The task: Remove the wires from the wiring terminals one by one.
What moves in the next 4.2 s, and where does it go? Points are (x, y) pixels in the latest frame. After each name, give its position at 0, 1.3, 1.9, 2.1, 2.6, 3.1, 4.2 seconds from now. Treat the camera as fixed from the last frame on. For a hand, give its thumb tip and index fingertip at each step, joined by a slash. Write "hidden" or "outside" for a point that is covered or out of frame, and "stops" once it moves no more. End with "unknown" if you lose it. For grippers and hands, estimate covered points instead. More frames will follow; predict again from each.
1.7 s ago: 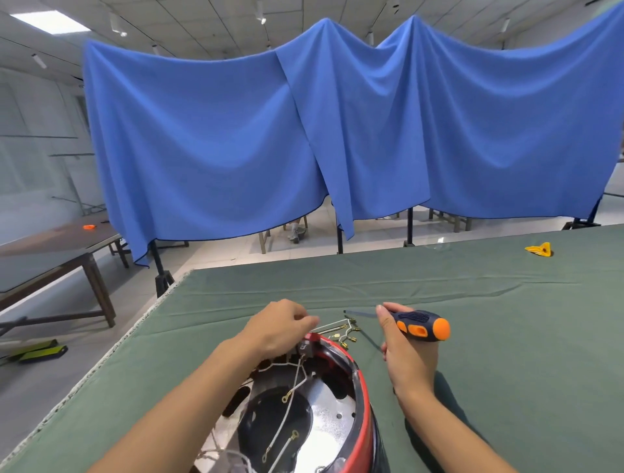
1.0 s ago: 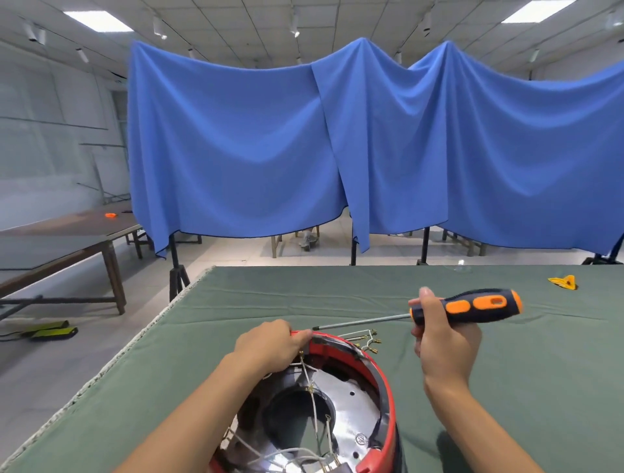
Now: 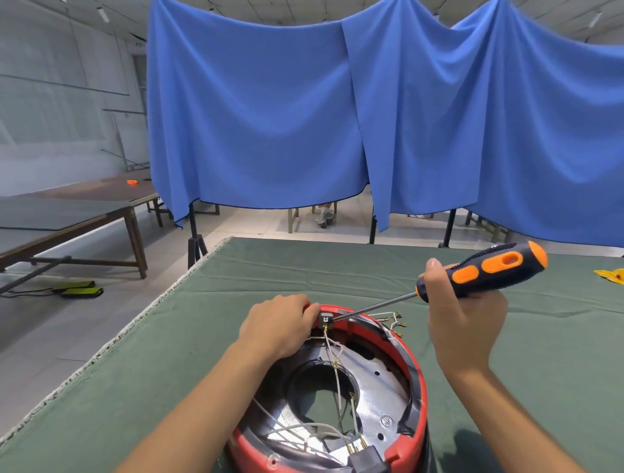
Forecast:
black and orange screwdriver: (456, 279) (461, 258) (431, 233) (437, 235) (443, 238) (423, 224) (417, 222)
right hand: (437, 264)/(425, 291) (438, 250)/(426, 264) (415, 233)/(408, 246) (419, 233)/(413, 245) (424, 231)/(415, 248) (408, 223)/(402, 239) (390, 228)/(405, 243)

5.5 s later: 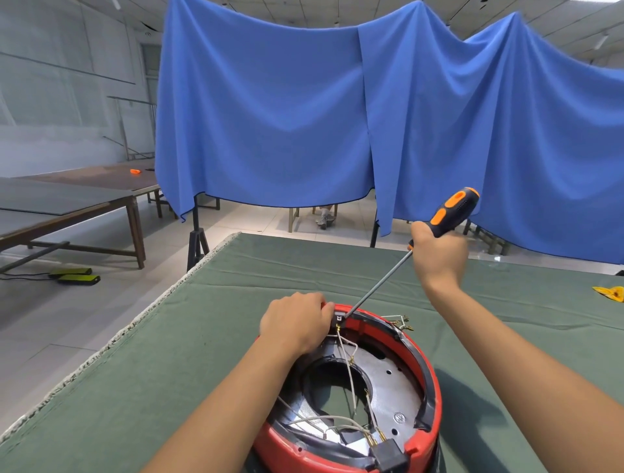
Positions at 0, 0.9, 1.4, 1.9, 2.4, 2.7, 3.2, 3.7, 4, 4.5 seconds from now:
black and orange screwdriver: (437, 225) (452, 249) (451, 249) (469, 261) (463, 257) (483, 300) (476, 304) (417, 306) (412, 307) (410, 310)
long white wire with brass terminals: (350, 375) (350, 375) (350, 375) (350, 375) (350, 375) (386, 392) (410, 391) (408, 357) (362, 402) (377, 400)
left hand: (331, 297)/(319, 307) (329, 297)/(318, 311) (330, 298)/(321, 311) (329, 298)/(318, 311) (327, 310)/(343, 306) (331, 331)/(346, 327) (353, 344)/(355, 341) (343, 348)/(335, 341) (337, 337)/(328, 343) (348, 395)/(344, 386)
right hand: (418, 227)/(416, 240) (427, 246)/(433, 269) (433, 245)/(428, 259) (448, 255)/(442, 268) (440, 253)/(433, 268) (455, 282)/(449, 300) (447, 281)/(443, 300) (386, 301)/(397, 275) (382, 302)/(387, 291) (380, 306)/(384, 300)

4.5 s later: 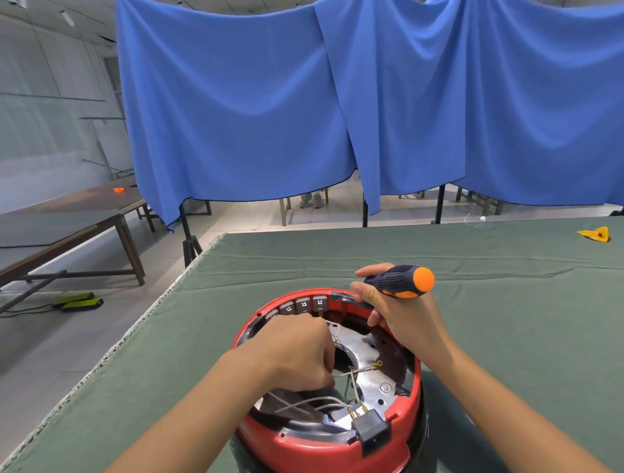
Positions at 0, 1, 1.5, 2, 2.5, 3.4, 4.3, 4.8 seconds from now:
black and orange screwdriver: (384, 282) (392, 274) (431, 276) (452, 257) (461, 235) (421, 266) (425, 281) (423, 276)
long white wire with brass terminals: (347, 373) (362, 292) (406, 280) (399, 312) stops
left hand: (335, 373)/(332, 364) (344, 298)/(349, 297) (310, 284)/(313, 273) (296, 297)/(308, 283) (273, 312)/(279, 292) (277, 300)/(286, 294) (286, 298)/(301, 279) (288, 298)/(305, 282)
right hand: (355, 283)/(359, 276) (366, 290)/(370, 272) (414, 287)/(413, 271) (423, 239)/(418, 250) (420, 229)/(414, 245) (385, 267)/(391, 275) (390, 273)/(389, 285) (388, 273)/(385, 282)

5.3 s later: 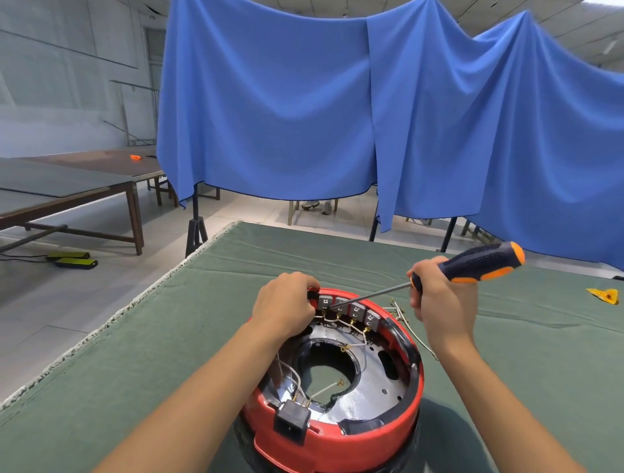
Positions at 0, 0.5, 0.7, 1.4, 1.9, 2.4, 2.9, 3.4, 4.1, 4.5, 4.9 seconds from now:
black and orange screwdriver: (447, 272) (434, 235) (442, 262) (405, 220) (424, 227) (427, 250) (418, 215) (433, 290) (421, 222) (449, 242) (451, 281)
right hand: (412, 270)/(414, 285) (408, 240)/(409, 249) (409, 258)/(413, 273) (384, 225)/(393, 242) (402, 231)/(404, 239) (400, 252)/(407, 267) (393, 227)/(400, 233) (405, 281)/(409, 293) (396, 233)/(398, 242) (421, 242)/(424, 257) (419, 274)/(422, 289)

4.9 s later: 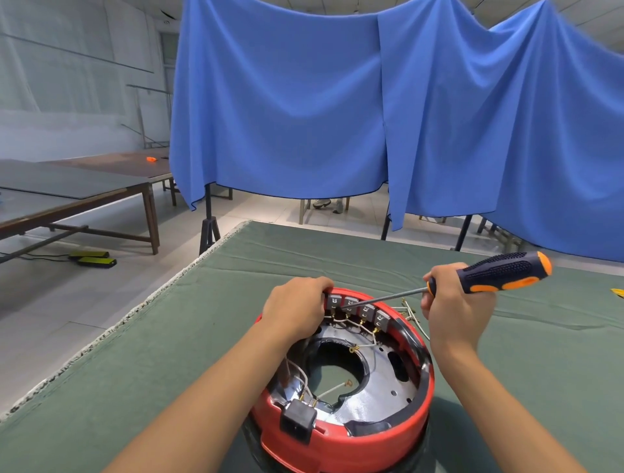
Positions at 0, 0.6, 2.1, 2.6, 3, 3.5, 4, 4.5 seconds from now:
black and orange screwdriver: (463, 281) (445, 250) (409, 221) (466, 250) (489, 285) (495, 286) (476, 286) (465, 279)
left hand: (319, 290)/(334, 281) (321, 287)/(333, 283) (321, 289)/(333, 289) (321, 293)/(332, 278) (329, 300)/(344, 306) (340, 312)/(342, 309) (335, 303)/(335, 297) (342, 292)/(337, 286)
right hand: (430, 273)/(433, 288) (418, 249)/(422, 264) (392, 227)/(395, 233) (437, 245)/(439, 259) (457, 275)/(456, 288) (462, 274)/(464, 290) (447, 273)/(445, 288) (437, 270)/(439, 286)

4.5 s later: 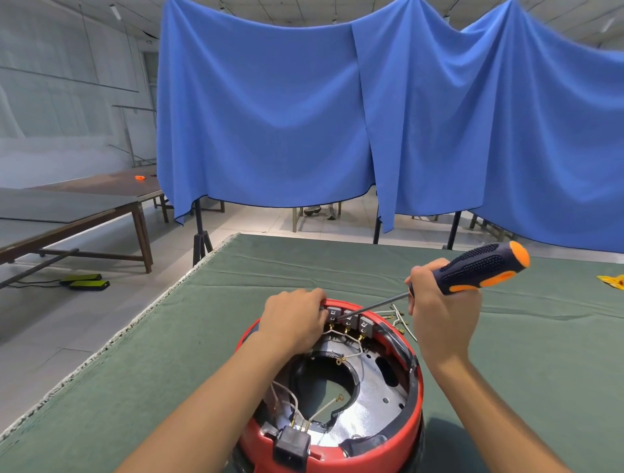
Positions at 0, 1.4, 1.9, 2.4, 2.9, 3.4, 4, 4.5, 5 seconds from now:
black and orange screwdriver: (441, 280) (428, 241) (424, 224) (422, 267) (428, 228) (438, 256) (428, 229) (430, 240) (422, 231)
right hand: (413, 273)/(417, 289) (400, 244)/(409, 262) (404, 229)/(404, 240) (393, 261)/(403, 278) (406, 233)/(403, 245) (409, 255)/(413, 270) (404, 232)/(403, 246) (403, 241)/(409, 258) (396, 235)/(404, 251)

